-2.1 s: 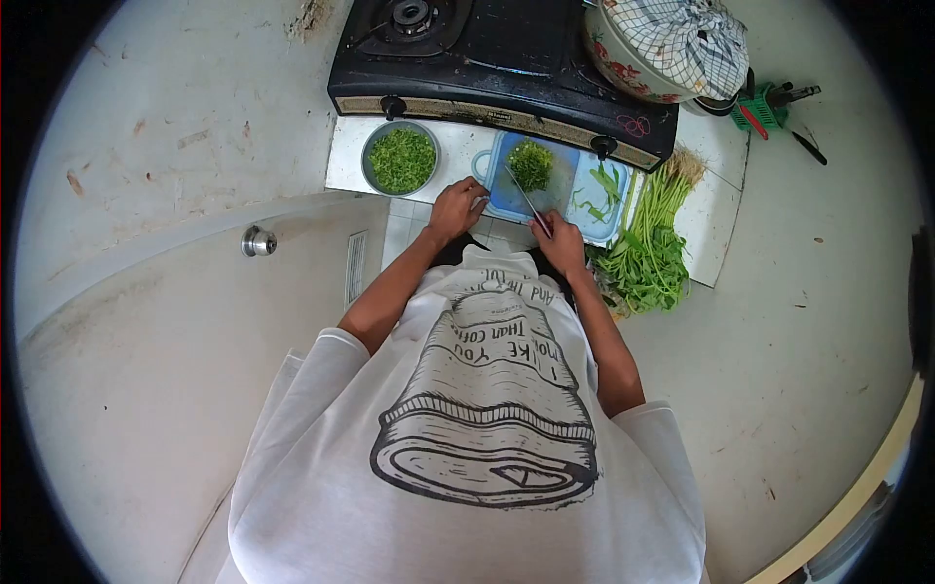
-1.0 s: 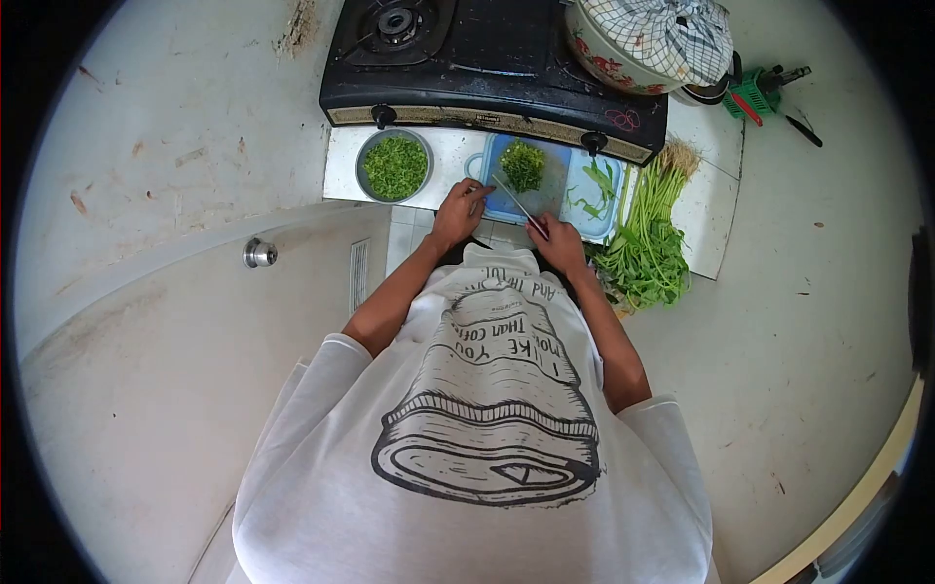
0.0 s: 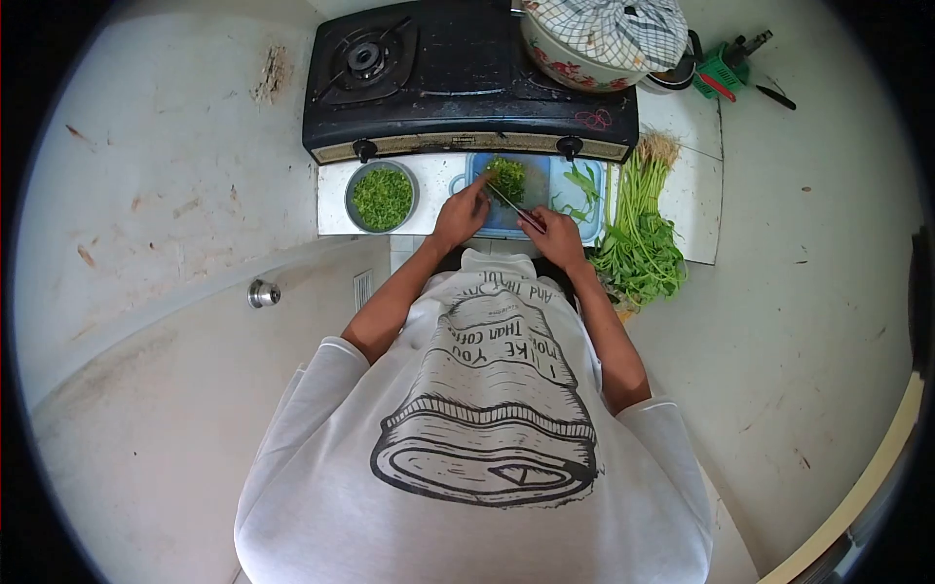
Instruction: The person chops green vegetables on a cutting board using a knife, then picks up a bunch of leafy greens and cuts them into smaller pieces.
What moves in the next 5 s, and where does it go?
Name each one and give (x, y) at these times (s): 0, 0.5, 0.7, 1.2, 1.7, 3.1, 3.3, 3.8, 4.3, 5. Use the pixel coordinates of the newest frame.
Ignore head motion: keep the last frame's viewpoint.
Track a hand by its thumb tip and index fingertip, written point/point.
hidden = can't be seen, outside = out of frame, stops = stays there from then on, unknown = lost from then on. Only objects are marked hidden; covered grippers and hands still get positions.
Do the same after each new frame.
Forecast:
kitchen knife with red handle: (516, 209) (527, 183) (531, 194) (601, 229) (622, 272) (666, 202) (652, 159) (607, 135) (589, 130) (563, 133)
leafy green sprig: (580, 181) (580, 181) (580, 181) (580, 181) hidden (600, 191) (587, 201) (550, 186) (544, 203) (526, 202)
left hand: (487, 203)/(491, 172) (496, 217)/(509, 176) (491, 214)/(500, 180) (552, 195)/(559, 189) (591, 197)/(606, 191) (600, 183)/(601, 178) (591, 190)/(594, 185) (555, 169)/(560, 160) (558, 180)/(556, 162) (533, 187)/(531, 173)
right hand: (522, 223)/(533, 221) (534, 199)/(527, 216) (538, 211)/(534, 227) (597, 250)/(586, 262) (614, 288)/(598, 293) (629, 215)/(638, 222) (612, 181)/(626, 188) (577, 172)/(595, 179) (563, 174)/(580, 178) (543, 174)/(557, 179)

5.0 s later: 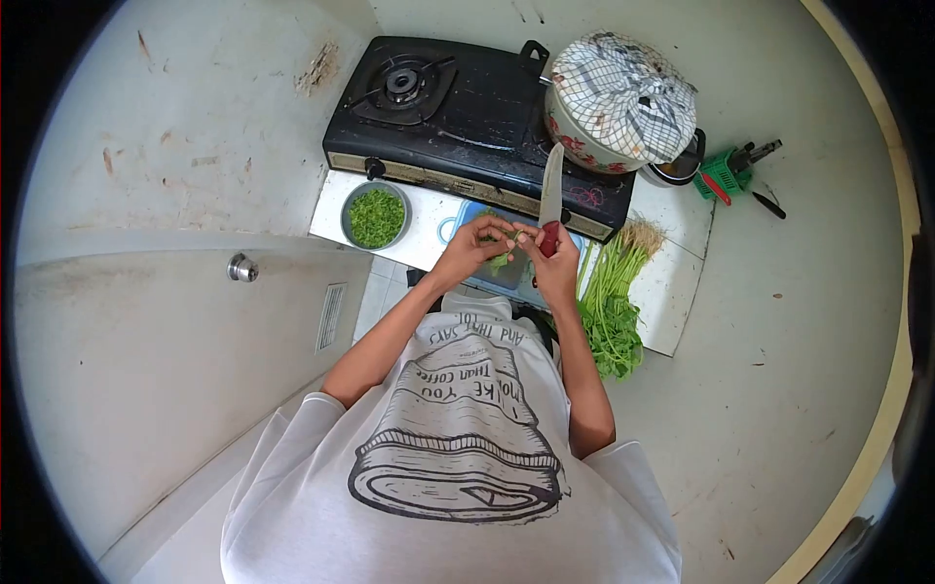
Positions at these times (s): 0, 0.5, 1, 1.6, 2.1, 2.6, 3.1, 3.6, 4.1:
kitchen knife with red handle: (551, 201) (533, 206) (522, 210) (499, 264) (487, 276) (485, 272) stops
leafy green sprig: (501, 257) (483, 268) (467, 274) hidden hidden hidden hidden hidden hidden
left hand: (510, 244)/(512, 232) (488, 242)/(496, 249) (478, 261)/(480, 261) (451, 264)/(456, 255) stops
right hand: (522, 234)/(534, 242) (506, 241)/(522, 247) (498, 245)/(515, 251) (500, 279)/(512, 284) (492, 293)/(506, 293) (488, 288)/(502, 289) (485, 288)/(499, 290) stops

